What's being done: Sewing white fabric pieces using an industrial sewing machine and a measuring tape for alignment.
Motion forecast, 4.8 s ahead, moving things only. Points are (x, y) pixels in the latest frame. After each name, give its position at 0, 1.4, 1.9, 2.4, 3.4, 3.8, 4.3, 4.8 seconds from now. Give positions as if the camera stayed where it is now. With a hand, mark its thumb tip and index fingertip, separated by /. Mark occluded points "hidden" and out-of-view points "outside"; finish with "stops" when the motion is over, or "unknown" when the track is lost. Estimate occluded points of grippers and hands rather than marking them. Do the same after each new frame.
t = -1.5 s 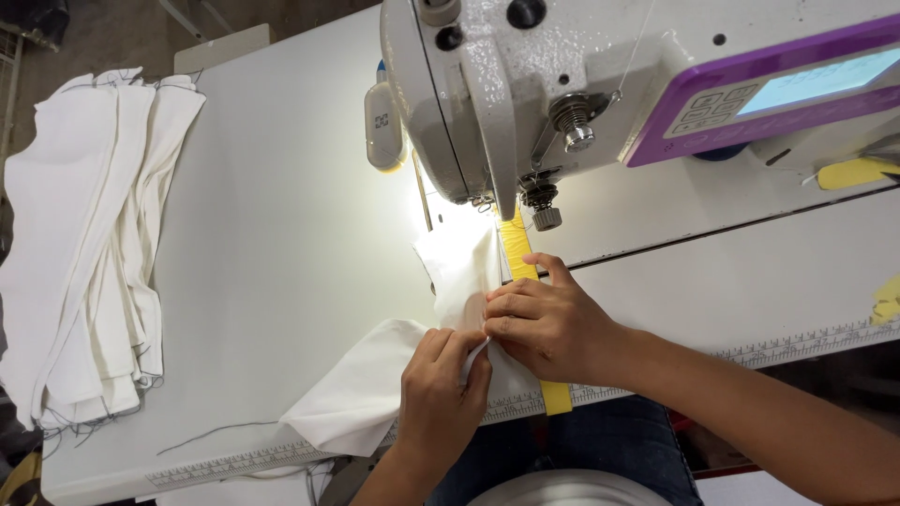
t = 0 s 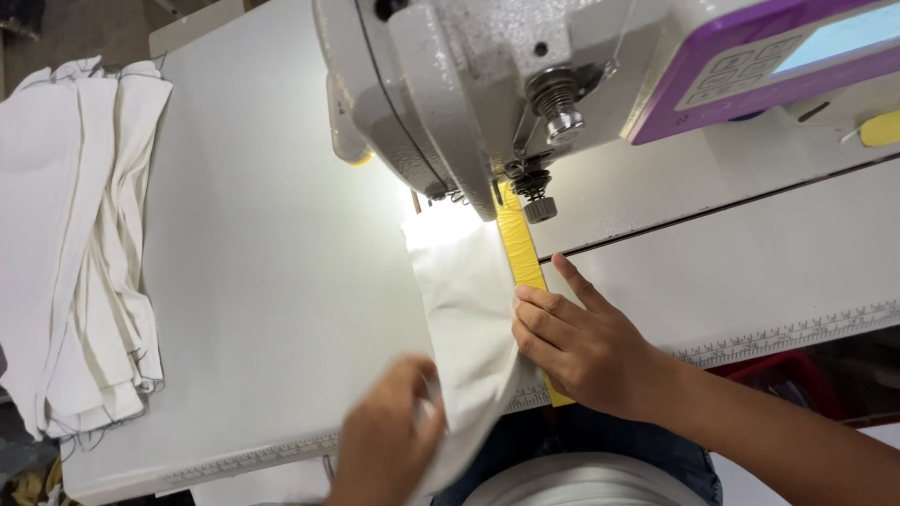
white fabric piece: (468, 323) (469, 317) (480, 306) (488, 313) (497, 316) (490, 319) (484, 338) (467, 311)
left hand: (442, 408)/(435, 385) (431, 291)/(418, 255) (468, 243)/(463, 241) (481, 268)/(487, 247) (495, 248)/(466, 260) (453, 271)/(461, 288) (427, 260)/(430, 244) (399, 299)/(384, 309)
right hand: (539, 330)/(519, 332) (531, 329)/(512, 325) (541, 329)/(514, 323) (528, 332)/(509, 325) (528, 321)/(515, 321) (507, 319)/(542, 322) (532, 304)/(539, 321) (523, 269)/(507, 274)

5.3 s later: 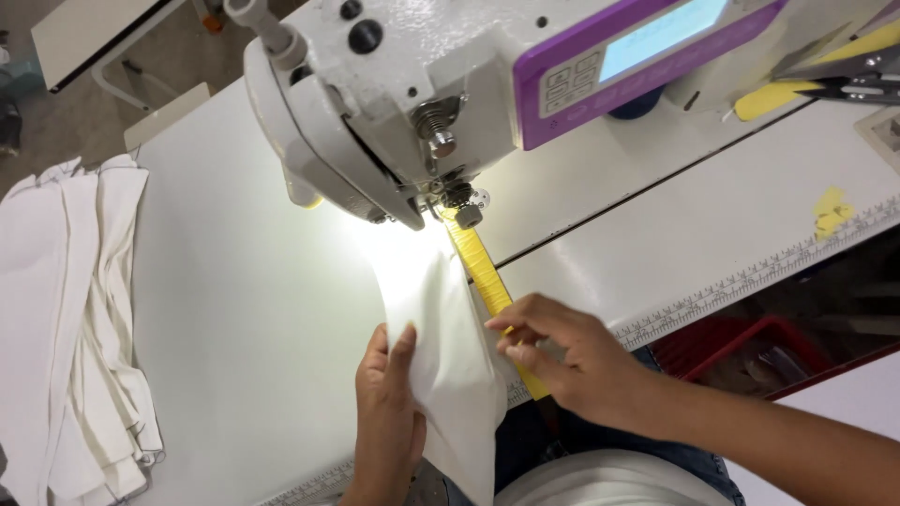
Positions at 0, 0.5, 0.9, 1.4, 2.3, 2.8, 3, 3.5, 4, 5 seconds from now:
white fabric piece: (442, 337) (433, 347) (422, 327) (422, 353) (419, 327) (419, 318) (435, 327) (436, 325) (453, 323) (433, 329)
left hand: (415, 328)/(421, 340) (421, 329)/(431, 334) (436, 327)/(442, 326) (417, 331)/(427, 335) (443, 342)/(434, 347) (432, 353)/(437, 356) (346, 354)/(344, 361) (391, 302)/(384, 313) (435, 270)/(449, 248) (345, 286)/(342, 285)
right hand: (519, 346)/(489, 333) (473, 365)/(461, 369) (458, 355)/(442, 349) (466, 352)/(468, 367) (480, 364)/(472, 364) (463, 297)/(456, 296) (478, 290)/(473, 300) (475, 303)/(474, 311) (481, 305)/(476, 314) (478, 272)/(481, 274)

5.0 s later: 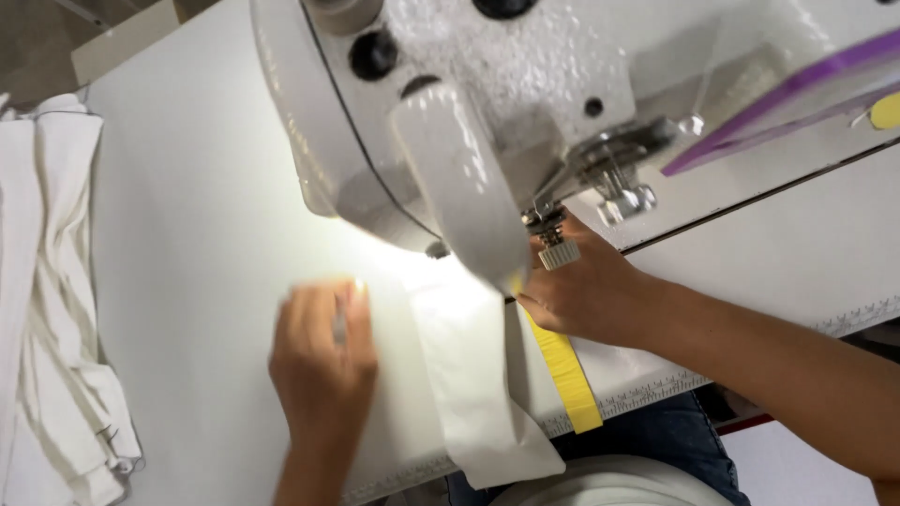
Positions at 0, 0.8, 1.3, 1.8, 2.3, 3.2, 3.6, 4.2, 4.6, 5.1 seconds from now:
white fabric piece: (464, 344) (437, 372) (469, 375) (465, 379) (433, 359) (436, 323) (440, 325) (483, 346) stops
left hand: (366, 297)/(362, 294) (397, 372)/(420, 386) (477, 401)/(474, 374) (502, 413)/(479, 389) (456, 398)/(438, 382) (476, 360)/(477, 345) (468, 358)/(472, 346) (529, 414)/(528, 416) (434, 346)/(435, 344) (424, 352)/(425, 358)
right hand: (519, 280)/(525, 285) (497, 390)/(463, 384) (502, 416)/(512, 425) (503, 439)/(499, 453) (526, 399)/(516, 402) (515, 327)/(514, 332) (512, 327)/(508, 329) (556, 395)/(547, 386) stops

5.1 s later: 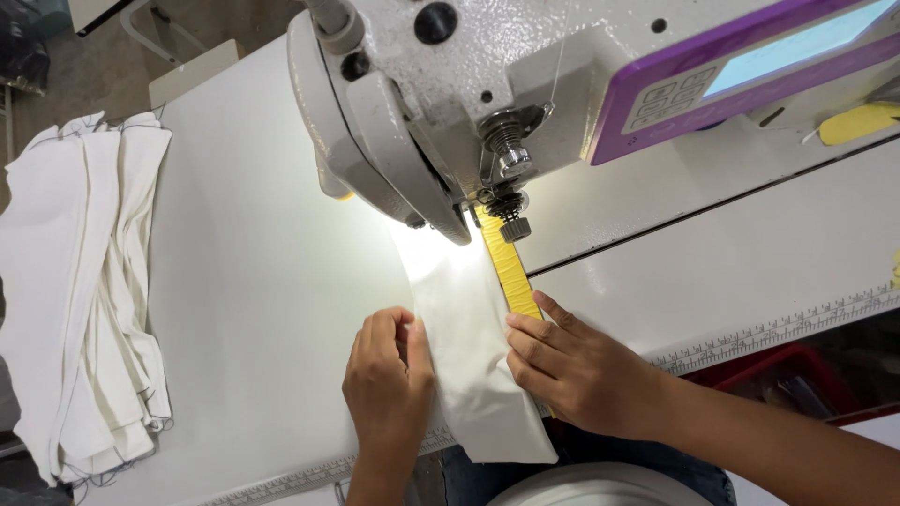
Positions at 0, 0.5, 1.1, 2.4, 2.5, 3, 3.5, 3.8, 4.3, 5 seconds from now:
white fabric piece: (467, 330) (471, 332) (471, 338) (475, 337) (475, 336) (467, 334) (477, 342) (462, 328) (432, 294) (426, 302)
left hand: (414, 330)/(415, 336) (409, 314)/(408, 337) (419, 291)/(400, 274) (420, 302)/(411, 326) (420, 301)/(412, 323) (416, 297)/(411, 291) (476, 314)/(481, 293) (478, 308)/(466, 332) (449, 317)/(455, 320) (407, 342)/(417, 314)
right hand: (523, 365)/(516, 365) (528, 366)/(517, 366) (529, 366)/(517, 369) (521, 365)/(517, 370) (520, 363)/(515, 368) (511, 370)/(505, 376) (514, 378)/(502, 380) (496, 389)/(473, 379) (478, 280)/(474, 285) (462, 296)/(463, 293)

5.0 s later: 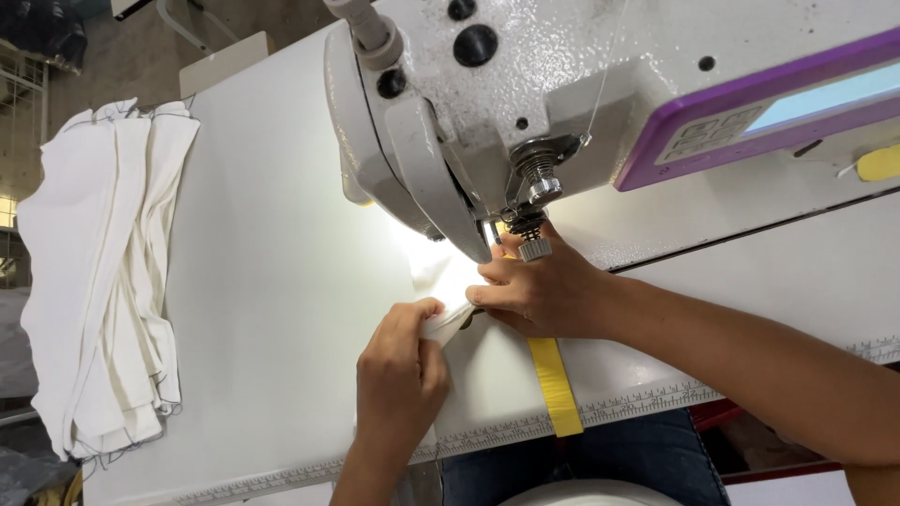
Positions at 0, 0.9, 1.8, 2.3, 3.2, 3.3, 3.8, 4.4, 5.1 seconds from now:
white fabric piece: (447, 302) (449, 287) (450, 309) (452, 300) (458, 316) (459, 317) (460, 314) (493, 340) (487, 339)
left hand: (427, 340)/(438, 313) (474, 315)/(457, 334) (442, 354)/(452, 338) (474, 336)/(467, 341) (485, 356)/(476, 372) (486, 361)/(480, 374) (493, 358)/(473, 384) (479, 327)/(476, 300) (446, 306)/(443, 320)
right hand: (483, 299)/(484, 296) (488, 310)/(479, 298) (488, 310)/(499, 319) (483, 317)/(497, 320) (499, 326)/(513, 331) (500, 327)/(514, 332) (497, 337)/(514, 338) (529, 375)/(524, 373) (542, 372)/(528, 376)

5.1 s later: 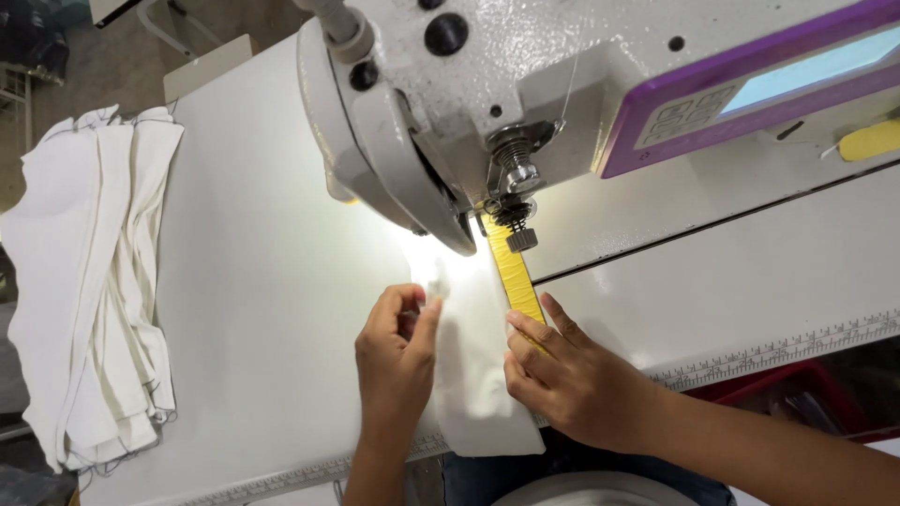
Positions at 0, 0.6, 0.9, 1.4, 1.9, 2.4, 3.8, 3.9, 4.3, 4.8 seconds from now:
white fabric piece: (472, 335) (473, 333) (472, 333) (485, 325) (484, 323) (495, 328) (482, 350) (482, 348) (474, 315) (452, 226)
left hand: (431, 303)/(428, 317) (429, 308)/(418, 332) (424, 306)/(424, 302) (469, 271)/(461, 268) (457, 251)/(457, 251) (490, 307)/(495, 277) (475, 282)/(481, 264) (476, 282)/(481, 269) (441, 249)/(441, 251) (404, 58)/(368, 38)
right hand: (527, 365)/(514, 370) (527, 369)/(522, 378) (526, 368)/(519, 376) (524, 375)/(520, 379) (533, 369)/(525, 376) (529, 375)/(520, 374) (512, 301)/(504, 316) (507, 298)/(502, 311) (522, 306)/(516, 297) (505, 280)/(486, 279)

